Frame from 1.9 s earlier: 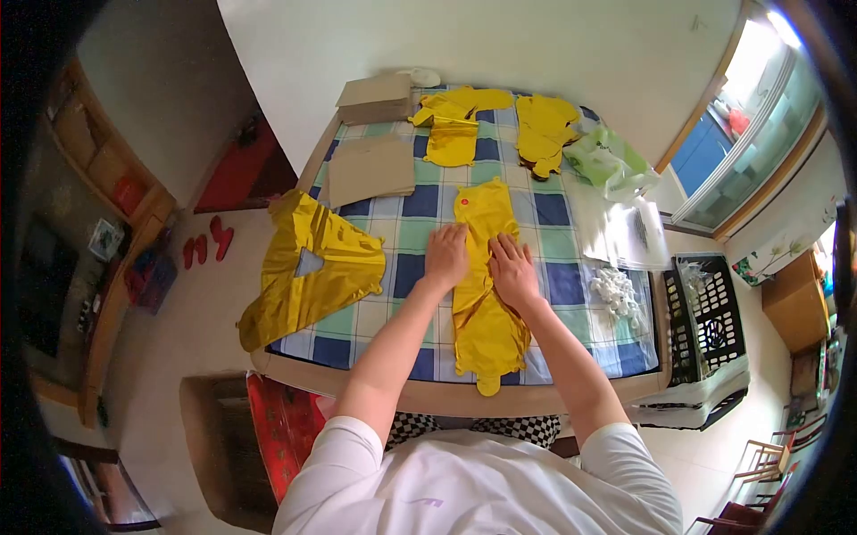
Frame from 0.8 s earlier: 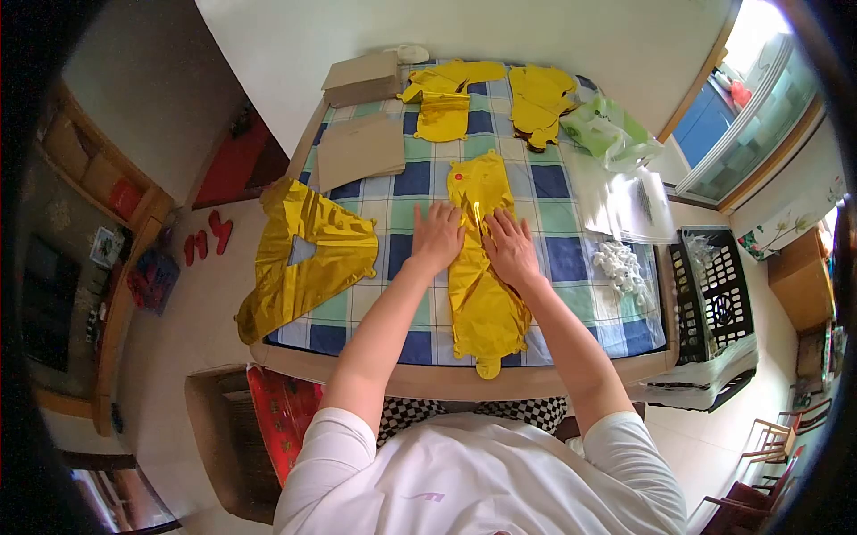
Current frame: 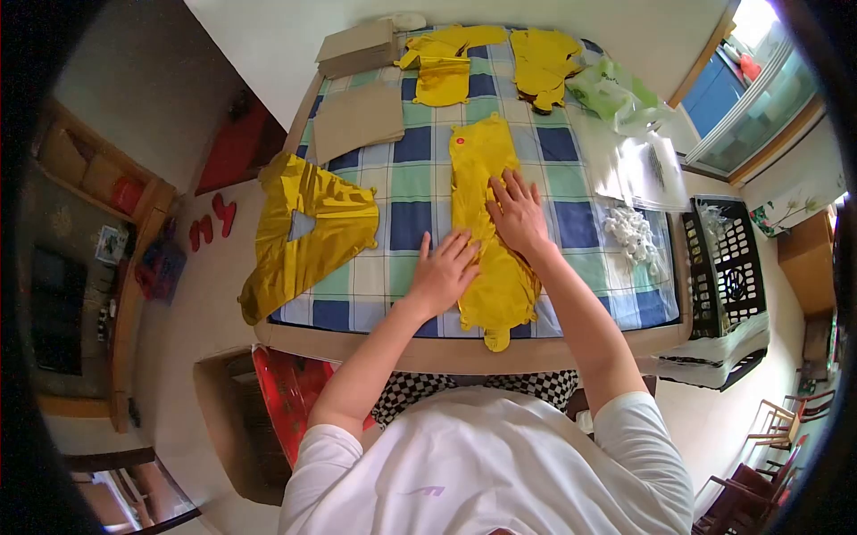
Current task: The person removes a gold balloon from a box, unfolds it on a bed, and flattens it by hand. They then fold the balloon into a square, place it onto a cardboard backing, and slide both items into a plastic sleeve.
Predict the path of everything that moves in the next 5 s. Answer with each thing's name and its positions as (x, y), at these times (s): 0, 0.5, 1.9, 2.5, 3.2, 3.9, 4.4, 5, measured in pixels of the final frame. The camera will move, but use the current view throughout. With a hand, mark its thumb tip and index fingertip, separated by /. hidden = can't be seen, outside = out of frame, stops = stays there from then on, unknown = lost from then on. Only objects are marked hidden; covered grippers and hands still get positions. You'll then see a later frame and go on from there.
gold foil balloon: (491, 230) (490, 230) (495, 228) (494, 231) (495, 233) (487, 167) stops
cardboard backing sheet: (358, 120) (358, 120) (358, 120) (358, 120) (358, 120) (355, 115) (355, 118) (483, 124)
left hand: (472, 264)/(470, 238) (462, 278)/(461, 251) (486, 249)/(482, 221) (481, 225)/(465, 190) (490, 212)/(494, 188) (371, 146)/(375, 136) (365, 144)/(367, 142) (467, 184)/(457, 179)
right hand: (492, 204)/(496, 180) (491, 204)/(495, 179) (500, 176)/(502, 153) (499, 177)/(502, 155) (500, 177)/(502, 152) (570, 276)/(572, 253) (568, 278)/(569, 254) (519, 160)/(488, 136)

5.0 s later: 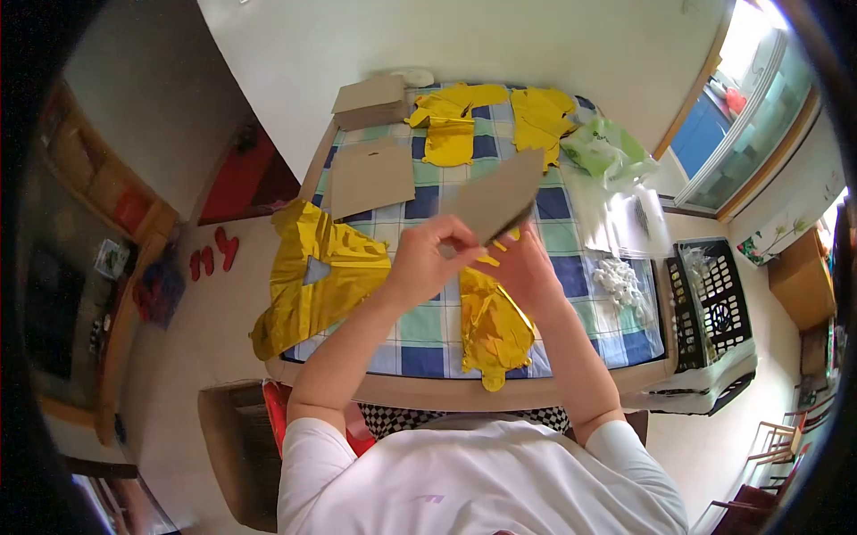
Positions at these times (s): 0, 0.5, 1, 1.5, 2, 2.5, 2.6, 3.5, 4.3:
gold foil balloon: (493, 314) (493, 314) (493, 314) (493, 314) (493, 314) (493, 314) (493, 314) (499, 222) (506, 309)
cardboard backing sheet: (493, 198) (534, 255) (505, 289) (495, 302) (495, 292) (495, 292) (495, 291) (495, 323) (495, 323)
cardboard backing sheet: (372, 177) (368, 176) (311, 107) (366, 184) stops
left hand: (479, 248)/(471, 244) (371, 192)/(371, 188) (331, 138)/(328, 139) (441, 277)/(440, 263) (474, 322)/(474, 295) (484, 312)/(484, 284) (492, 313)/(493, 285) (494, 318)/(494, 289) (493, 325)/(490, 290)
right hand: (521, 229)/(496, 206) (573, 281)/(565, 291) (541, 314)/(534, 314) (557, 343)/(555, 361) (545, 291)/(553, 294) (520, 297)/(524, 269) (520, 298)/(523, 271) (522, 230)/(525, 223) (495, 283)/(490, 262)

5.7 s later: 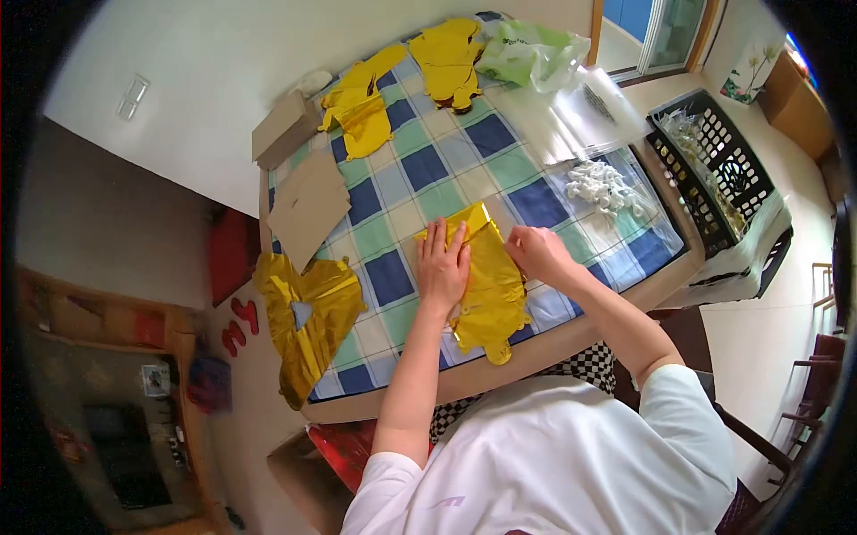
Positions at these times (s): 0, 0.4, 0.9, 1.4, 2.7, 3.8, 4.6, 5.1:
gold foil balloon: (485, 278) (477, 260) (467, 256) (469, 255) (468, 257) (472, 273) (480, 281) (485, 280)
left hand: (467, 248)/(463, 224) (468, 261)/(462, 233) (468, 290)/(455, 231) (446, 257)/(451, 233) (441, 263)/(458, 236) (440, 304)/(417, 269) (459, 252)/(444, 228) (458, 254)/(450, 234)
right hand: (511, 246)/(513, 242) (497, 230)/(493, 243) (487, 213)/(478, 220) (498, 241)/(512, 229) (497, 258)/(483, 239) (478, 231)/(469, 207) (485, 232)/(479, 211) (508, 224)/(516, 220)

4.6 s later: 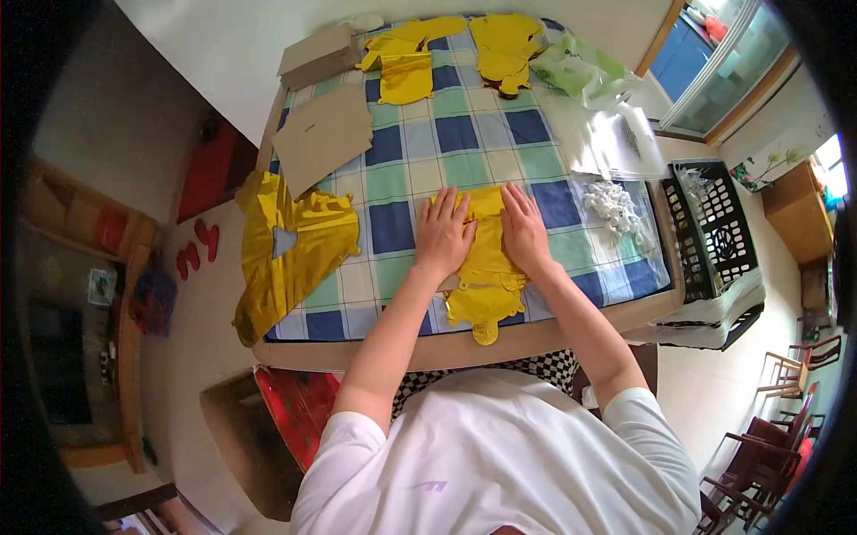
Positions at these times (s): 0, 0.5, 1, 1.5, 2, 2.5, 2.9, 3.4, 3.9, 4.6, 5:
gold foil balloon: (485, 257) (489, 256) (488, 258) (477, 260) (482, 262) (489, 265) (490, 268) (483, 227) (483, 227) (483, 219) (484, 191)
cardboard backing sheet: (478, 266) (478, 266) (478, 266) (478, 266) (478, 266) (478, 266) (525, 233) (498, 182) (589, 278) (520, 307) (500, 264)
left hand: (472, 223)/(465, 196) (471, 224)/(469, 202) (468, 229)/(468, 206) (442, 226)/(439, 209) (493, 220)/(489, 189) (503, 230)/(497, 194) (505, 236)/(501, 200) (492, 197)/(483, 167) (493, 200)/(483, 166) stops
right hand: (504, 211)/(505, 190) (526, 211)/(533, 211) (510, 199)/(516, 182) (485, 215)/(485, 187) (508, 269)/(503, 241) (515, 248)/(525, 239) (529, 230)/(540, 227) (510, 174)/(519, 171) (639, 247)/(641, 249) (551, 256)/(556, 251) (541, 238)/(548, 231)

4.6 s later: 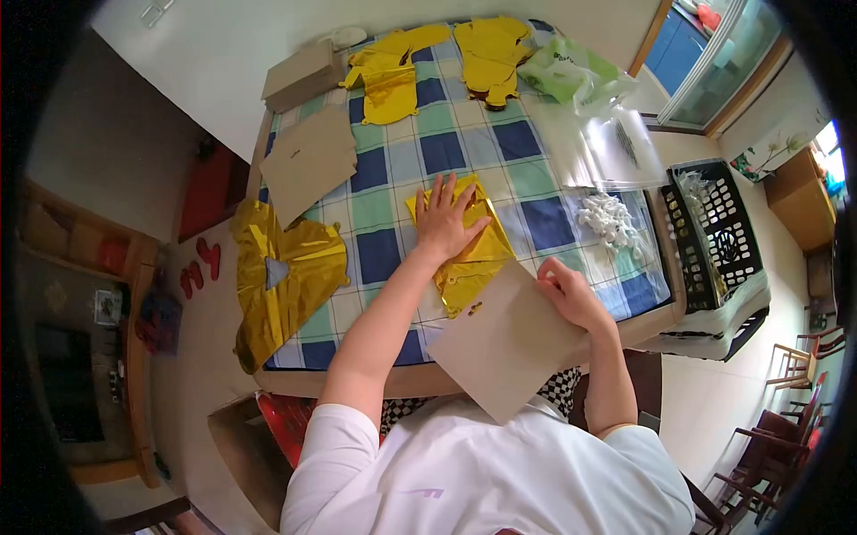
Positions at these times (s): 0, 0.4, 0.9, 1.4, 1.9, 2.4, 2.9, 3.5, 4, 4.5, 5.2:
gold foil balloon: (471, 243) (471, 214) (467, 224) (452, 225) (452, 225) (455, 213) (453, 212) (472, 268) (485, 274) (476, 286) (471, 274)
cardboard backing sheet: (506, 341) (486, 296) (477, 311) (483, 322) (473, 325) (472, 318) (472, 318) (472, 318) (482, 324) (482, 322) (481, 314)
left hand: (488, 221)/(470, 184) (487, 223)/(470, 185) (473, 204)/(461, 172) (460, 287)/(455, 256) (442, 278)/(426, 247) (416, 197)/(408, 185) (434, 194)/(426, 191) (454, 225)/(451, 211) (473, 276)/(476, 248) (464, 275)/(466, 254) (419, 253)/(412, 252)
right hand: (542, 281)/(548, 275) (532, 261)/(539, 253) (486, 296)/(481, 265) (521, 269)/(531, 246) (518, 249)/(524, 230) (501, 282)/(497, 256) (501, 285)/(497, 257) (504, 282)/(501, 254) (527, 276)/(521, 249) (485, 261)/(479, 235) (489, 269)/(480, 241)

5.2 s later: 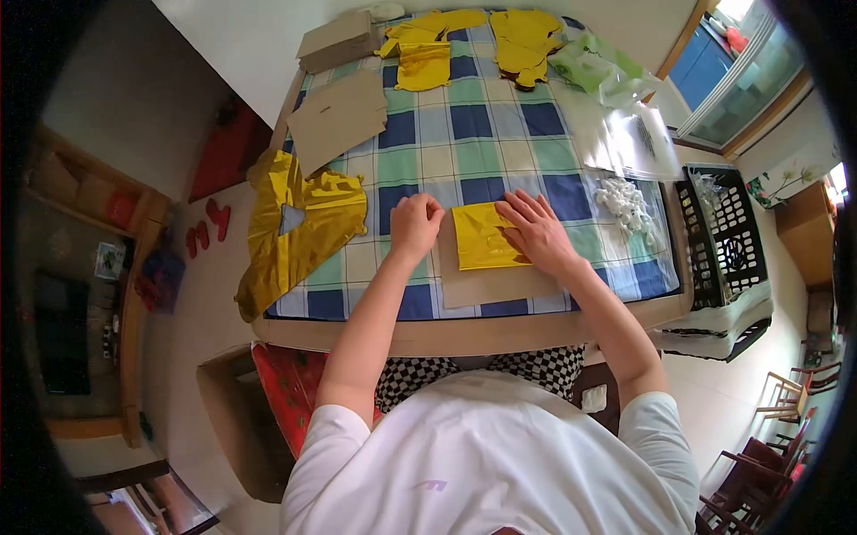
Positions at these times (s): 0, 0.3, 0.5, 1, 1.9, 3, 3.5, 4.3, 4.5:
cardboard backing sheet: (495, 278) (498, 277) (497, 274) (487, 272) (497, 285) (497, 285) (500, 286) (594, 170) (509, 191)
left hand: (440, 211)/(434, 208) (441, 212)/(436, 209) (440, 210)/(436, 208) (436, 205)/(434, 207) (482, 234)/(487, 209) (499, 256)/(472, 207) stops
right hand: (508, 232)/(502, 204) (497, 246)/(488, 210) (497, 264)/(476, 225) (503, 262)/(479, 236) (519, 226)/(515, 204) (528, 236)/(537, 202) (547, 271)/(555, 274) (643, 214)/(641, 210) (563, 218)/(564, 213)

